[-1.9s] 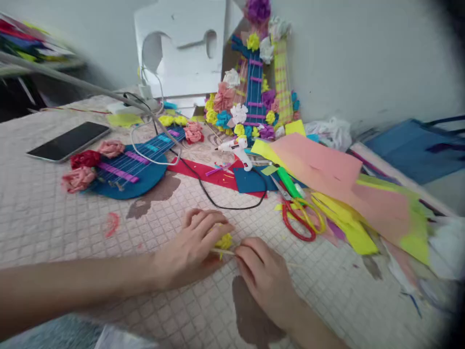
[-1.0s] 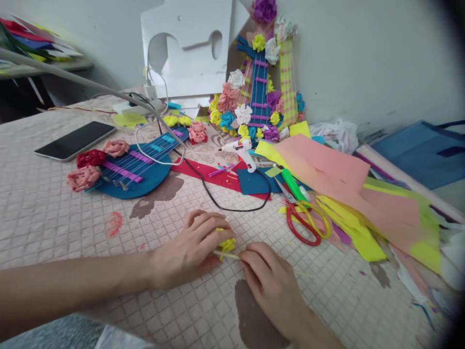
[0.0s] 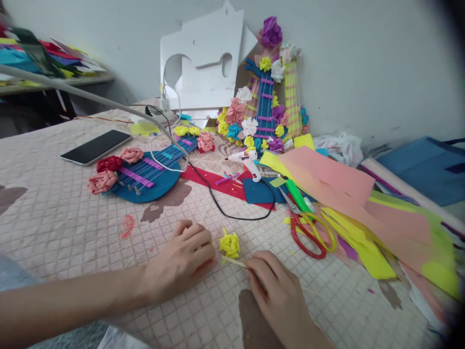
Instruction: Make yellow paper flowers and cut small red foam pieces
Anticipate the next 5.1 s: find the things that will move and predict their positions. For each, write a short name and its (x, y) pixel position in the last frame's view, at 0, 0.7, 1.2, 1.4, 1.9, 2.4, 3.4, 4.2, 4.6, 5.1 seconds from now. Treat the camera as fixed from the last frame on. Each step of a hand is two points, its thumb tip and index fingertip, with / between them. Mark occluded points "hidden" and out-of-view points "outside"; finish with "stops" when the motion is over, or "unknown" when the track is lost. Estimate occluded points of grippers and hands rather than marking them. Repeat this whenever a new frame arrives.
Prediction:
thin wooden skewer: (244, 265) (242, 264) (242, 264) (242, 264) (241, 265) (242, 264) (242, 264) (242, 265) (239, 266) (291, 288)
left hand: (215, 254)/(210, 262) (220, 252)/(225, 252) (221, 254)/(225, 254) (221, 254)/(225, 256) (222, 255)/(224, 255) (224, 254)/(225, 256) (225, 255)/(226, 256) (224, 255)/(226, 257) (225, 257)/(225, 261) (227, 261)/(226, 261)
right hand: (253, 270)/(245, 269) (250, 270)/(242, 269) (250, 269)/(242, 269) (251, 270)/(242, 269) (250, 269)/(241, 269) (249, 268)/(242, 270) (248, 269)/(242, 269) (247, 268)/(240, 270) (241, 268)/(236, 267) (237, 267)/(232, 267)

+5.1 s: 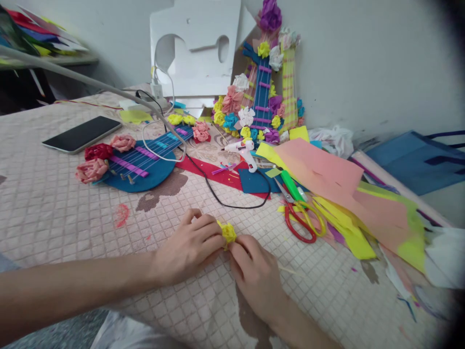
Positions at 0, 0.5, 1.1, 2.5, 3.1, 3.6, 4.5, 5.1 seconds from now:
yellow paper flower: (228, 234) (228, 233) (226, 237) (237, 229) stops
thin wooden skewer: (284, 269) (285, 272) (294, 271) (251, 240) (248, 238) (247, 239) (243, 240) (237, 243)
left hand: (225, 246)/(223, 247) (223, 244)/(224, 245) (218, 240)/(229, 226) (233, 233)/(230, 233) (235, 232)/(232, 237) (233, 236)/(232, 235) (231, 233)/(232, 238) (235, 238)/(243, 235)
right hand: (234, 252)/(228, 253) (233, 252)/(228, 250) (246, 254)/(232, 243) (249, 243)/(245, 244) (248, 242)/(245, 245) (248, 243)/(245, 249) (248, 245)/(243, 250) (246, 245)/(240, 251)

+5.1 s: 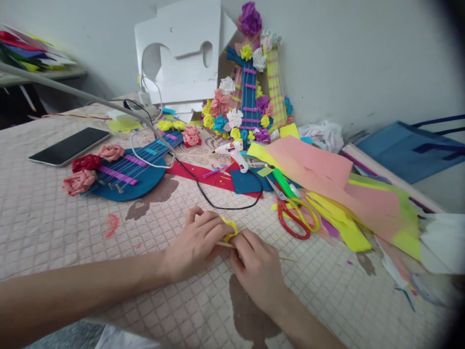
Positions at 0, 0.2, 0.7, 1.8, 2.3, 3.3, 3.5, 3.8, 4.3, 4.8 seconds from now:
thin wooden skewer: (230, 245) (230, 246) (234, 246) (288, 262) (286, 261) (285, 262) (285, 261) (286, 260) (286, 265) (287, 268)
left hand: (227, 241)/(234, 236) (227, 240)/(234, 236) (225, 239)/(235, 232) (225, 240)/(224, 246) (225, 241)/(223, 247) (226, 240)/(229, 243) (226, 239)/(229, 242) (226, 239)/(226, 243) stops

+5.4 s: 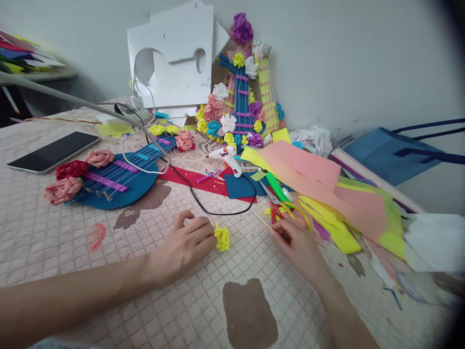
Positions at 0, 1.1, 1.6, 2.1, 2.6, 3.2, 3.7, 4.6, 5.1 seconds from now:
yellow paper flower: (222, 238) (197, 228) (197, 226) (197, 224) (197, 225) (198, 227) (199, 229) (199, 229) (192, 214)
thin wooden skewer: (269, 227) (256, 212) stops
white hot glue gun: (227, 155) (245, 185) (231, 234) (229, 237) (230, 237) (236, 243) (239, 245) (241, 243) (249, 207)
left hand: (213, 240)/(216, 245) (187, 228)/(190, 236) (188, 228)/(191, 235) (187, 227)/(192, 235) (192, 230)/(192, 235) (190, 232)/(194, 237) (191, 233)/(195, 227) (191, 237)/(202, 214) (185, 220)/(192, 197)
right hand: (276, 230)/(275, 235) (245, 201)/(247, 195) (236, 248)/(243, 251) (234, 249)/(245, 252) (235, 248)/(245, 253) (243, 254)/(241, 256) (244, 255)/(240, 256) (243, 255)/(245, 256) (250, 220)/(249, 213)

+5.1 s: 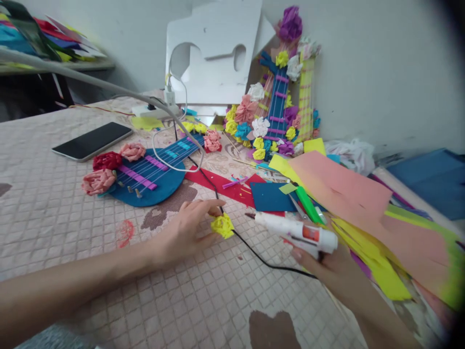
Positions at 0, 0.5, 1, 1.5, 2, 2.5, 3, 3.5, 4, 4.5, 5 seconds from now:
yellow paper flower: (222, 226) (211, 211) (214, 214) (238, 211) (246, 203) (236, 195) (239, 200) (242, 207) (261, 257) (248, 234) (235, 211)
white hot glue gun: (294, 232) (255, 160) (252, 163) stops
left hand: (214, 231)/(225, 207) (204, 216)/(210, 190) (206, 221)/(212, 193) (229, 218)/(237, 187) (241, 210)/(244, 185) (232, 199)/(233, 176) (234, 205)/(237, 180) (234, 212)/(241, 183) (253, 262)/(268, 222) (244, 239)/(253, 210) (232, 216)/(238, 191)
right hand: (291, 246)/(287, 236) (254, 169)/(255, 167) (261, 172)/(267, 162) (255, 240)/(261, 202) (313, 211)/(302, 218) (307, 212)/(306, 209) (296, 213)/(284, 202) (294, 211)/(291, 221) (298, 223)/(260, 203) (297, 209)/(289, 218) (326, 197)/(316, 205)

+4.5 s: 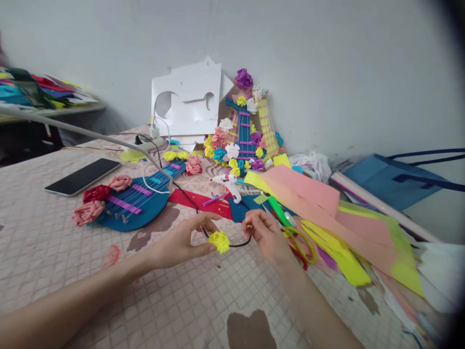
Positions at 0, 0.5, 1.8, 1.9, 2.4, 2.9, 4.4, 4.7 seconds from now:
yellow paper flower: (219, 241) (210, 224) (199, 202) (198, 202) (198, 201) (194, 198) (220, 278) (220, 278)
left hand: (215, 247)/(222, 221) (207, 229)/(212, 208) (196, 207)/(196, 187) (195, 207)/(196, 187) (195, 206)/(195, 186) (191, 202)/(190, 185) (210, 288)/(225, 272) (209, 287)/(225, 270)
right hand: (254, 216)/(251, 224) (275, 204)/(272, 211) (197, 218)/(200, 206) (202, 213)/(202, 217) (231, 204)/(229, 209) (256, 201)/(257, 206) (257, 194)/(255, 200) (254, 193)/(251, 199)

